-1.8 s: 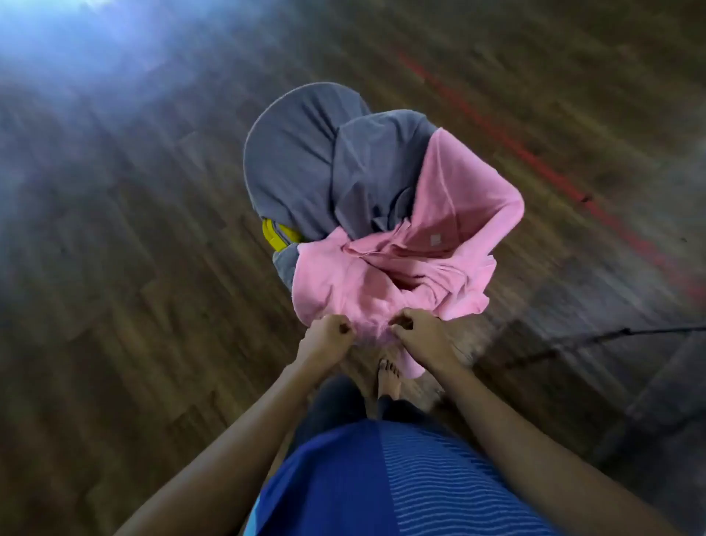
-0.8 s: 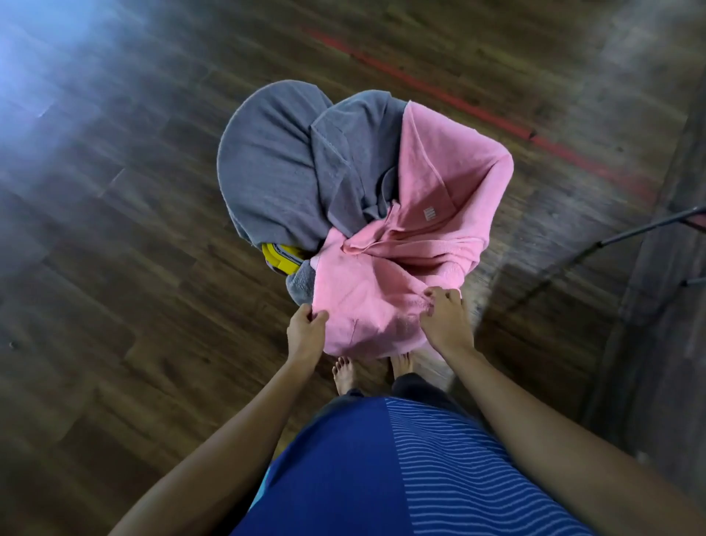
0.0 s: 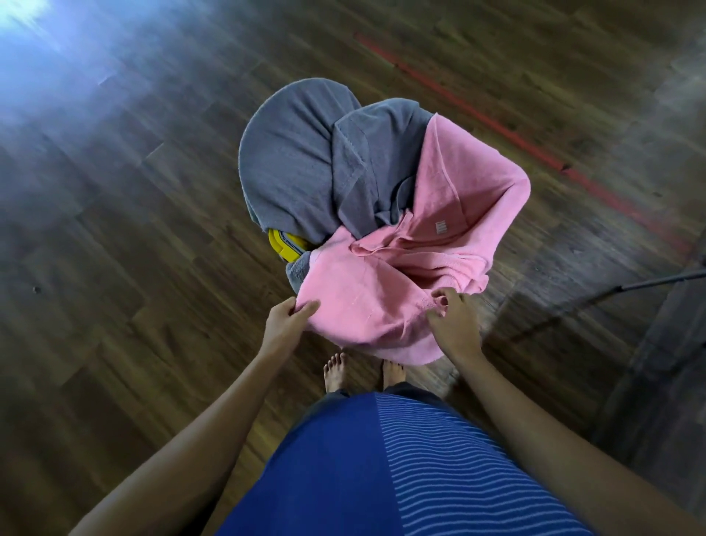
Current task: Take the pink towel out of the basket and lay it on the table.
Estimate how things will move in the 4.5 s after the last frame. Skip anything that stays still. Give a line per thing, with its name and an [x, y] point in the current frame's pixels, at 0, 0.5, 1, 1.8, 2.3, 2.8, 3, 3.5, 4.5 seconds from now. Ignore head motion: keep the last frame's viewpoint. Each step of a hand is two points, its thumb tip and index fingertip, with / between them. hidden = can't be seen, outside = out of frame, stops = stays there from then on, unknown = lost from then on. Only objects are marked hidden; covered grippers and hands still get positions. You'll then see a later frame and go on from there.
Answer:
pink towel: [377, 296] [383, 292] [371, 294] [369, 296] [391, 287] [382, 285] [394, 287] [414, 304] [429, 281]
left hand: [321, 302]/[309, 319] [333, 287]/[330, 291] [306, 290]/[304, 275] [329, 269]/[336, 268] [322, 274]/[323, 279] [331, 297]/[347, 268] [335, 286]/[351, 262] [407, 233]/[410, 238] [482, 197]/[483, 202]
right hand: [429, 314]/[430, 299] [335, 352]/[347, 316] [364, 320]/[360, 326] [379, 291]/[382, 286] [347, 285]/[346, 280] [400, 270]/[394, 273] [423, 278]/[415, 272] [414, 272]/[427, 260] [493, 204]/[504, 197]

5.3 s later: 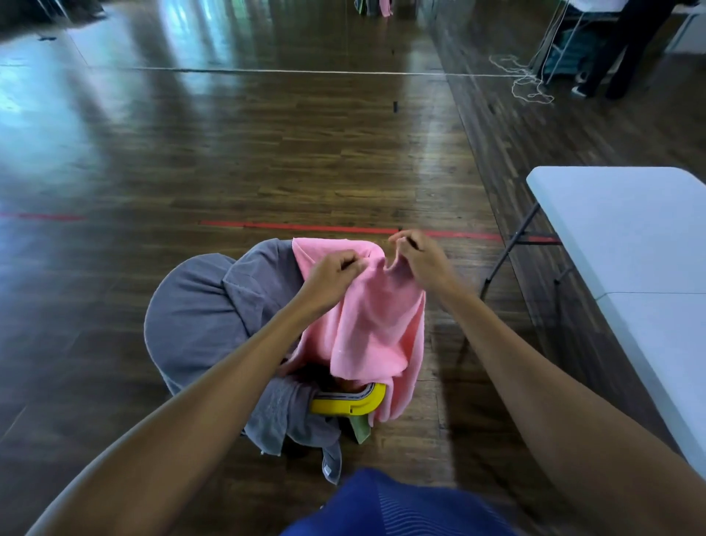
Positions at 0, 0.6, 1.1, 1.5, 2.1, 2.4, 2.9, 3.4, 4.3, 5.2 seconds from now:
pink towel: [375, 326] [382, 315] [377, 322] [385, 311] [391, 311] [393, 313] [395, 313] [397, 312] [464, 283] [518, 128]
left hand: [365, 264]/[357, 281] [354, 264]/[345, 279] [378, 245]/[377, 259] [341, 260]/[336, 276] [367, 259]/[361, 271] [358, 257]/[354, 267] [368, 261]/[362, 275] [344, 243]/[342, 253] [485, 172]/[492, 181] [490, 13]/[495, 18]
right hand: [398, 241]/[391, 246] [431, 229]/[428, 238] [380, 249]/[388, 258] [429, 233]/[422, 237] [409, 236]/[415, 246] [417, 247]/[421, 251] [409, 245]/[414, 253] [414, 236]/[414, 233] [550, 211]/[548, 200] [635, 27]/[619, 32]

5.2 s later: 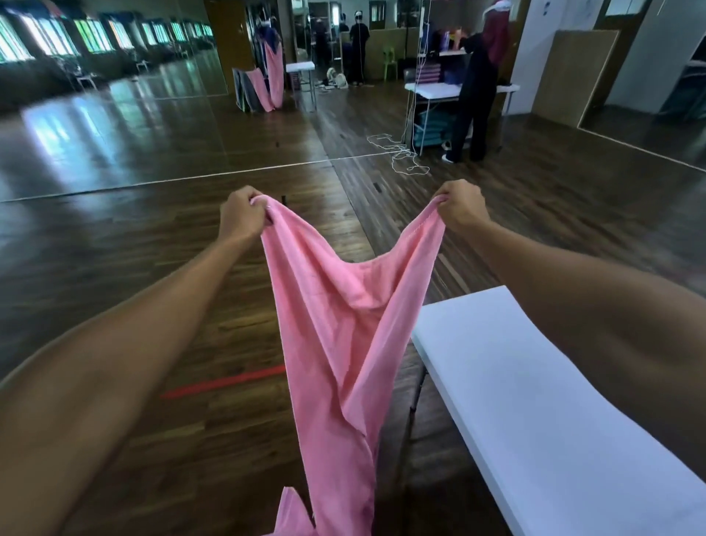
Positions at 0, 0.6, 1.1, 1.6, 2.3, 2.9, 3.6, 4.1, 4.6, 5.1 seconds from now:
pink towel: [344, 348] [394, 227] [460, 266] [516, 312] [512, 331] [504, 327] [595, 428] outside outside outside
left hand: [256, 205]/[268, 207] [292, 164]/[297, 166] [365, 244]/[368, 245] [450, 320]/[452, 322] [469, 356]/[458, 360] [478, 363]/[463, 340] outside outside outside outside
right hand: [448, 200]/[432, 202] [517, 141]/[511, 138] [594, 212]/[587, 214] [658, 309]/[653, 318] [606, 351]/[626, 352] [572, 339]/[581, 326] outside outside outside outside

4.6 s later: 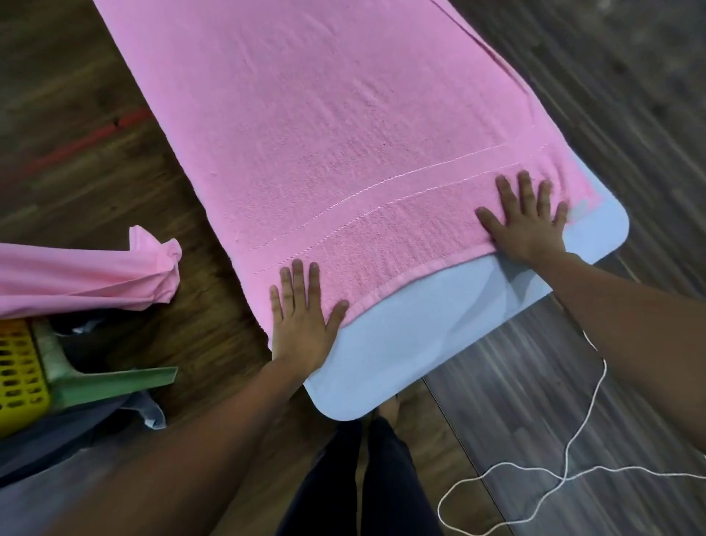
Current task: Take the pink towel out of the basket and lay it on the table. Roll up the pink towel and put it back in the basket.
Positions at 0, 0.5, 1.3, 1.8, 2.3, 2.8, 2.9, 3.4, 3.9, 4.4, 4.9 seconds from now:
pink towel: [331, 122] [324, 114] [361, 67] [361, 67] [361, 67] [370, 36] [361, 40] [363, 28] [377, 21] [351, 24] [309, 61]
left hand: [341, 302]/[308, 266] [337, 279]/[320, 257] outside outside [622, 124]/[621, 130] [594, 170]/[571, 180] [606, 166]/[569, 185] [635, 171]/[618, 163] [664, 168]/[660, 160] [594, 85]/[590, 95] outside
right hand: [480, 211]/[501, 179] [495, 212]/[511, 188] outside outside [665, 113]/[649, 120] [567, 129]/[544, 140] [566, 116]/[540, 139] [550, 84]/[532, 121] [560, 88]/[553, 105] [521, 33]/[509, 49] outside

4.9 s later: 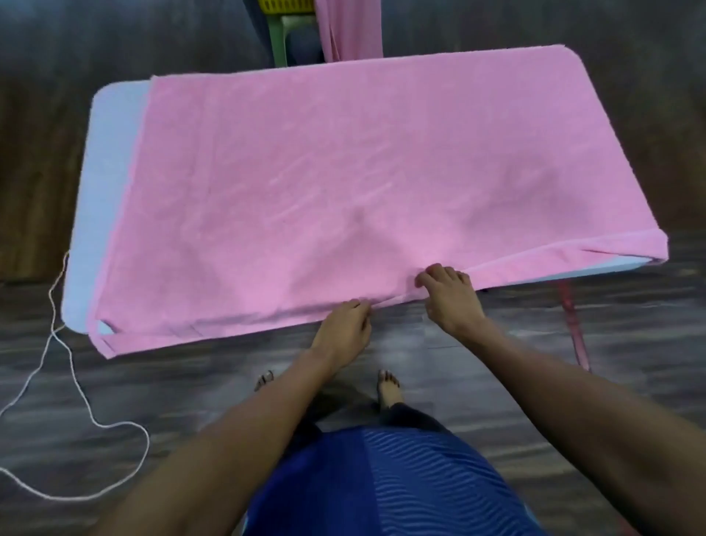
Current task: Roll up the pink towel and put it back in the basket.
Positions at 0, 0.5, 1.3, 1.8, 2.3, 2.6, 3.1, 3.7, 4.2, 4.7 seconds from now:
pink towel: [375, 182] [389, 183] [347, 183] [387, 193] [390, 195] [384, 199] [366, 175] stops
left hand: [363, 320]/[368, 313] [412, 315]/[420, 314] [507, 280]/[505, 286] [602, 266]/[600, 252] [622, 295]/[635, 286] [631, 297]/[629, 296] [568, 273]/[563, 275] [316, 423]/[319, 419] [50, 532]/[62, 520] outside
right hand: [436, 305]/[421, 285] [447, 304]/[443, 301] [563, 289]/[549, 284] [665, 257]/[642, 236] [684, 272]/[684, 267] [687, 293]/[680, 288] [614, 253]/[605, 257] [350, 354]/[351, 367] [91, 412]/[86, 418] outside

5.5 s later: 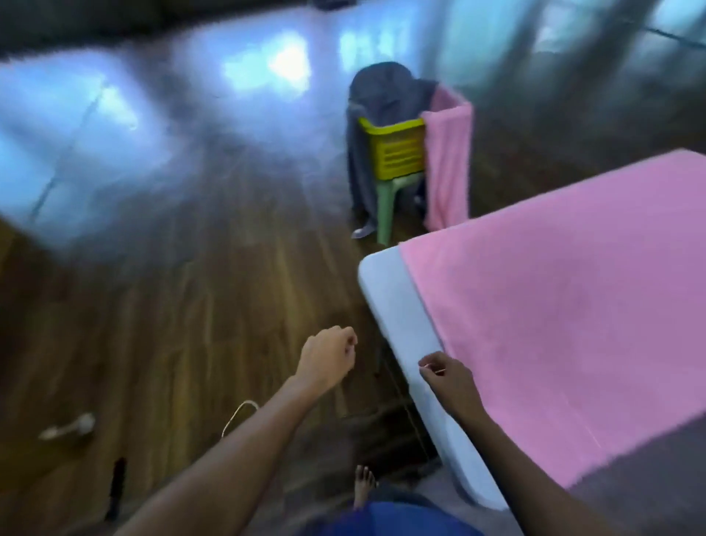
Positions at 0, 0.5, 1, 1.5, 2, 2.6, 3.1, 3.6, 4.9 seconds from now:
pink towel: [585, 298] [585, 298] [589, 279] stops
left hand: [347, 343]/[354, 343] [417, 296]/[425, 300] [387, 270]/[408, 268] [395, 263]/[413, 261] [385, 259]/[397, 260] [392, 259]/[399, 256] [384, 268]/[397, 266] [395, 258]/[391, 260] [398, 257]/[405, 258]
right hand: [422, 373]/[418, 370] [491, 418]/[491, 413] [475, 444]/[486, 425] [487, 451]/[499, 432] [492, 475]/[505, 452] [511, 455]/[521, 457] [504, 456]/[517, 450] [509, 441]/[508, 445] [510, 437]/[511, 433]

